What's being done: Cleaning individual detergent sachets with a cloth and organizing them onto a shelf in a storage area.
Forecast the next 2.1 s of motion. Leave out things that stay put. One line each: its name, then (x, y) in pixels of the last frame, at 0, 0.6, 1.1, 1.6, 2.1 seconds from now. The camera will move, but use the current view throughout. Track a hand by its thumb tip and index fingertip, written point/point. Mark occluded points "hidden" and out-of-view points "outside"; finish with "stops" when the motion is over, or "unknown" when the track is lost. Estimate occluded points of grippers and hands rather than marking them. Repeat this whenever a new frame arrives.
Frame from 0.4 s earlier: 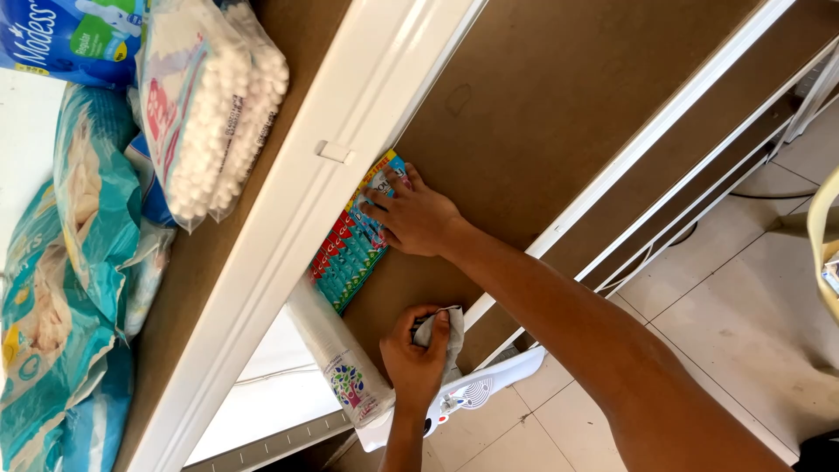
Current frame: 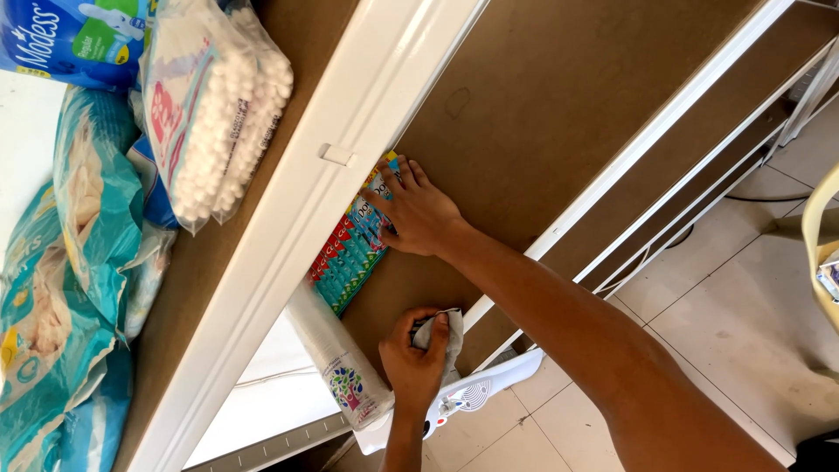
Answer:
grey cleaning cloth: (442, 336) (440, 332) (438, 335) (401, 357) (387, 399)
left hand: (443, 319)/(438, 317) (441, 317)/(436, 315) (440, 320)/(435, 317) (401, 349)/(393, 340) (375, 361)/(331, 355)
right hand: (383, 228)/(368, 187) (391, 219)/(374, 208) (383, 227)/(374, 194) (399, 219)/(380, 189) (392, 225)/(382, 204)

